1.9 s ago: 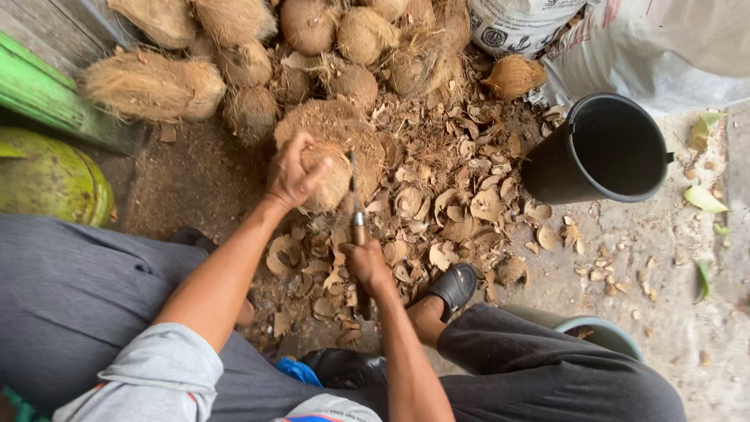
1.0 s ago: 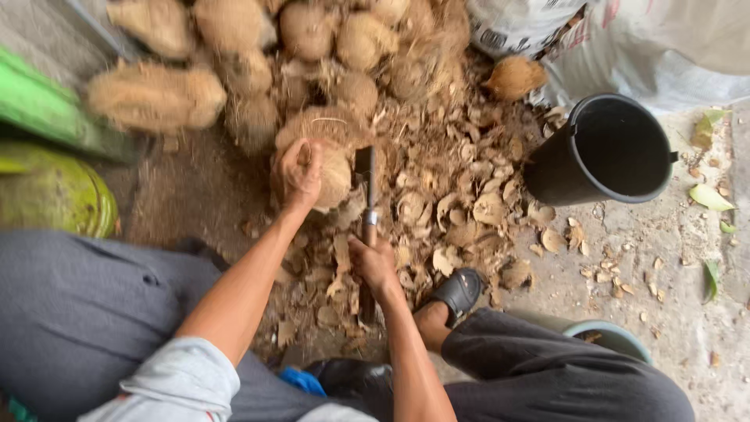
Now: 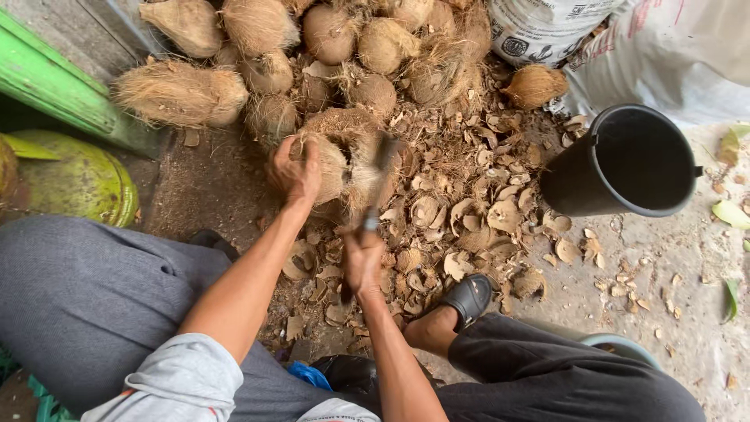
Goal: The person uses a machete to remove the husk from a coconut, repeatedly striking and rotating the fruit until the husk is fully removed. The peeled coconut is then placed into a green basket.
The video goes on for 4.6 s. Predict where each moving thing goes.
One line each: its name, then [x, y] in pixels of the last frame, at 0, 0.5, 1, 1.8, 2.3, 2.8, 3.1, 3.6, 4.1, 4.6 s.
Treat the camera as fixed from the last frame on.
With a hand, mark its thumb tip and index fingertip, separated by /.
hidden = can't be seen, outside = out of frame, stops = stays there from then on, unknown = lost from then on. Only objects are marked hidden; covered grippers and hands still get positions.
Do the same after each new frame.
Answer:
brown coconut: [314, 168] [313, 171] [317, 184] [334, 168] [352, 156] [339, 147] [332, 134] [322, 129] [334, 174] [329, 174]
machete with wooden handle: [370, 223] [356, 223] [419, 223] [401, 239] stops
fibrous piece of coconut husk: [361, 185] [369, 185] [363, 194] [361, 205] [369, 206] [355, 226] [364, 253] outside hidden hidden
left hand: [314, 142]/[302, 144] [308, 140]/[305, 152] [327, 159]/[318, 153] [355, 180]/[352, 143] [377, 185]/[368, 139] [378, 149]/[357, 134] [350, 112]/[329, 114] [346, 145]/[328, 105] [349, 153]/[314, 138] [344, 150]/[324, 152]
right hand: [352, 227]/[351, 237] [337, 244]/[335, 251] [396, 230]/[420, 229] [347, 208]/[370, 192] [361, 206]/[372, 208] [354, 234]/[344, 243] [366, 258]/[377, 264] [743, 271]/[747, 278] [666, 399]/[721, 395] [419, 173]/[419, 175]

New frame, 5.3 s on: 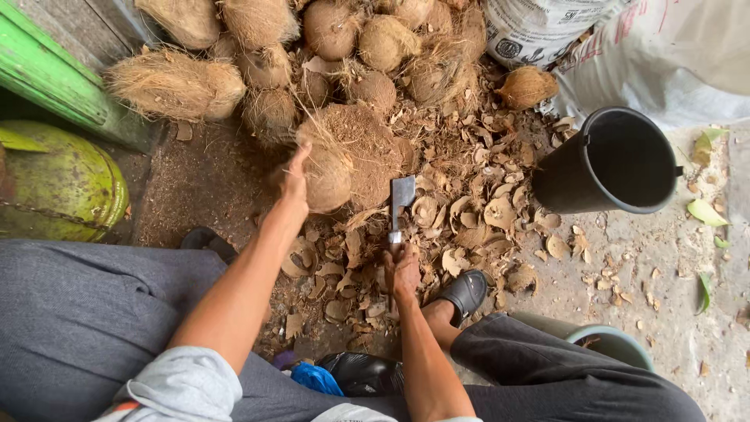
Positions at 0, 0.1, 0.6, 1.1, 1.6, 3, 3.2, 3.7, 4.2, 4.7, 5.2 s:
machete with wooden handle: [395, 237] [400, 230] [386, 231] [376, 227] [384, 227] [426, 222] [381, 225] [383, 224] [374, 226] [378, 232] [391, 229]
left hand: [313, 143]/[304, 153] [309, 145]/[302, 161] [313, 150]/[308, 168] [317, 147]/[299, 162] [316, 149]/[307, 159] [328, 144]/[303, 153] [329, 147]/[306, 160] [321, 150]/[313, 167] [327, 140]/[318, 161] [332, 148]/[321, 168] [348, 155]/[321, 142]
right hand: [387, 249]/[401, 243] [392, 242]/[405, 238] [377, 248]/[375, 255] [369, 239]/[368, 253] [367, 238]/[370, 254] [384, 235]/[382, 247] [362, 245]/[362, 251] [366, 249]/[372, 260] [361, 237]/[366, 258] [365, 249]/[364, 260] [373, 248]/[373, 253]

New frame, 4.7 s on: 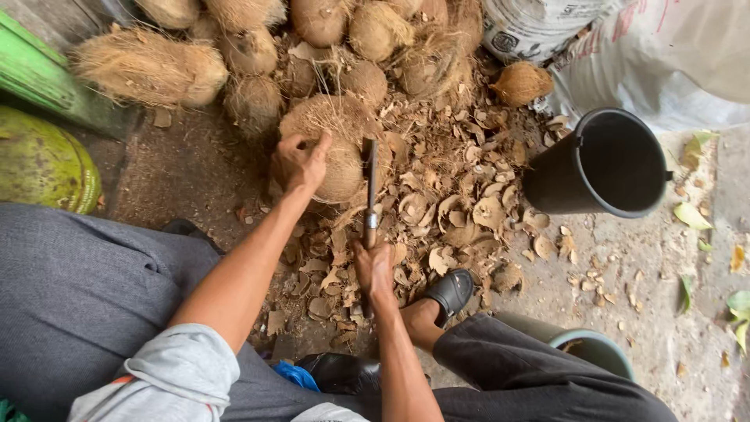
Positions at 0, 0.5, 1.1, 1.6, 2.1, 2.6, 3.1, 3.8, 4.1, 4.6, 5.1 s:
brown coconut: [328, 168] [327, 160] [321, 162] [314, 159] [315, 167] [315, 172] [321, 173] [314, 166] [310, 167] [316, 166] [316, 157]
machete with wooden handle: [371, 223] [385, 221] [398, 203] [366, 219] [369, 215] [374, 214] [397, 210] [376, 210] [402, 207] [424, 209] [371, 208]
left hand: [329, 136]/[317, 156] [346, 143]/[319, 130] [325, 137]/[306, 131] [315, 137]/[308, 140] [322, 136]/[316, 142] [319, 135]/[317, 144] [320, 140]/[317, 156] [326, 153]/[312, 137] [308, 129]/[301, 137] [313, 133]/[312, 150] [319, 123]/[313, 142]
right hand: [358, 239]/[356, 250] [366, 239]/[365, 243] [368, 216]/[372, 236] [349, 243]/[352, 255] [352, 230]/[359, 246] [353, 228]/[356, 239] [358, 227]/[358, 240] [355, 232]/[358, 234] [374, 220]/[374, 239] [370, 217]/[368, 231] [359, 218]/[356, 226]

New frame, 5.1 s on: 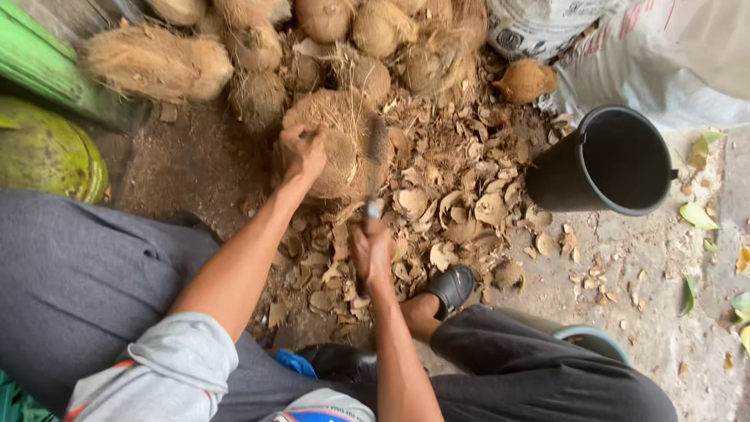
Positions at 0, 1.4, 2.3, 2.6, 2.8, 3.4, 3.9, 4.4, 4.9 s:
brown coconut: [321, 161] [313, 169] [314, 176] [316, 172] [315, 169] [321, 175] [319, 177] [326, 171] [324, 171]
machete with wooden handle: [374, 210] [382, 210] [372, 213] [403, 214] [380, 211] [386, 221] [390, 213] [423, 215] [389, 225]
left hand: [323, 128]/[318, 147] [311, 141]/[310, 159] [317, 148]/[312, 151] [310, 137]/[311, 155] [310, 135]/[312, 147] [316, 140]/[316, 155] [314, 143]/[305, 155] [330, 139]/[325, 144] [333, 137]/[326, 147]
right hand: [362, 219]/[359, 227] [353, 227]/[354, 239] [359, 223]/[362, 229] [365, 219]/[364, 237] [359, 223]/[364, 240] [363, 220]/[363, 234] [368, 223]/[370, 237] [377, 221]/[375, 237] [369, 222]/[370, 232]

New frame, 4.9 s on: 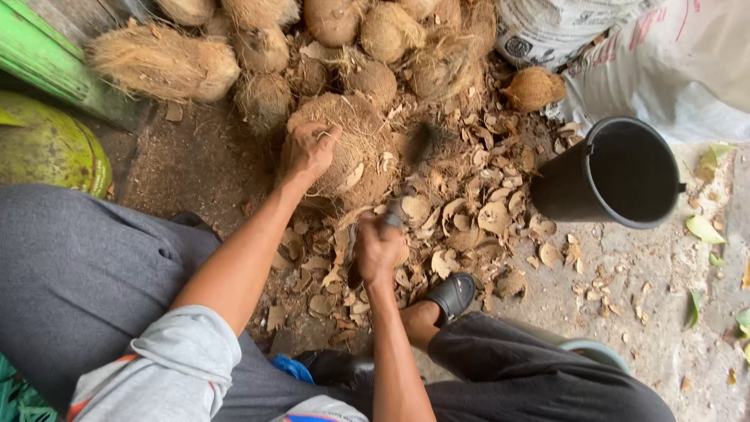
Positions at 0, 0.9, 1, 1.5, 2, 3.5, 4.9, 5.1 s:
machete with wooden handle: [393, 218] [404, 200] [405, 212] [364, 211] [366, 220] [377, 215] [379, 211] [433, 205]
left hand: [339, 128]/[331, 138] [316, 129]/[308, 145] [324, 126]/[318, 140] [323, 125]/[317, 136] [322, 122]/[314, 132] [317, 139]/[315, 141] [329, 127]/[324, 139] [331, 126]/[323, 138]
right hand: [373, 214]/[374, 224] [372, 216]/[375, 234] [366, 218]/[371, 235] [354, 221]/[355, 235] [352, 226]/[352, 236] [359, 227]/[365, 234] [363, 211]/[365, 228] [383, 213]/[378, 228]

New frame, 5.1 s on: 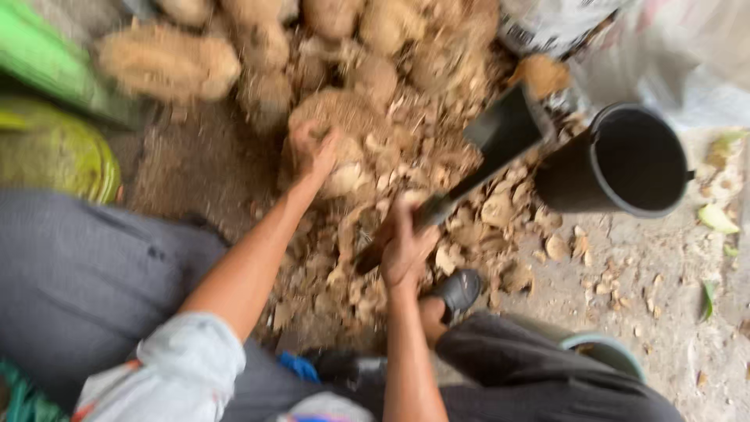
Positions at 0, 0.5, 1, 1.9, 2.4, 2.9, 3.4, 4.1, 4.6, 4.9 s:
machete with wooden handle: [436, 206] [369, 211] [379, 205] [385, 213] [421, 204] [383, 217] [382, 222] [392, 207] [388, 214] [375, 212]
left hand: [333, 130]/[325, 142] [332, 129]/[323, 144] [309, 139]/[289, 137] [330, 128]/[326, 145] [333, 131]/[328, 148] [341, 133]/[335, 144] [335, 131]/[329, 152] [338, 141]/[317, 140] [333, 126]/[322, 131] [330, 131]/[327, 145]
right hand: [386, 215]/[381, 230] [358, 223]/[361, 237] [363, 220]/[365, 227] [367, 217]/[371, 238] [373, 217]/[372, 235] [367, 220]/[368, 232] [361, 225]/[361, 241] [370, 220]/[371, 236] [364, 221]/[368, 238] [364, 219]/[367, 236]

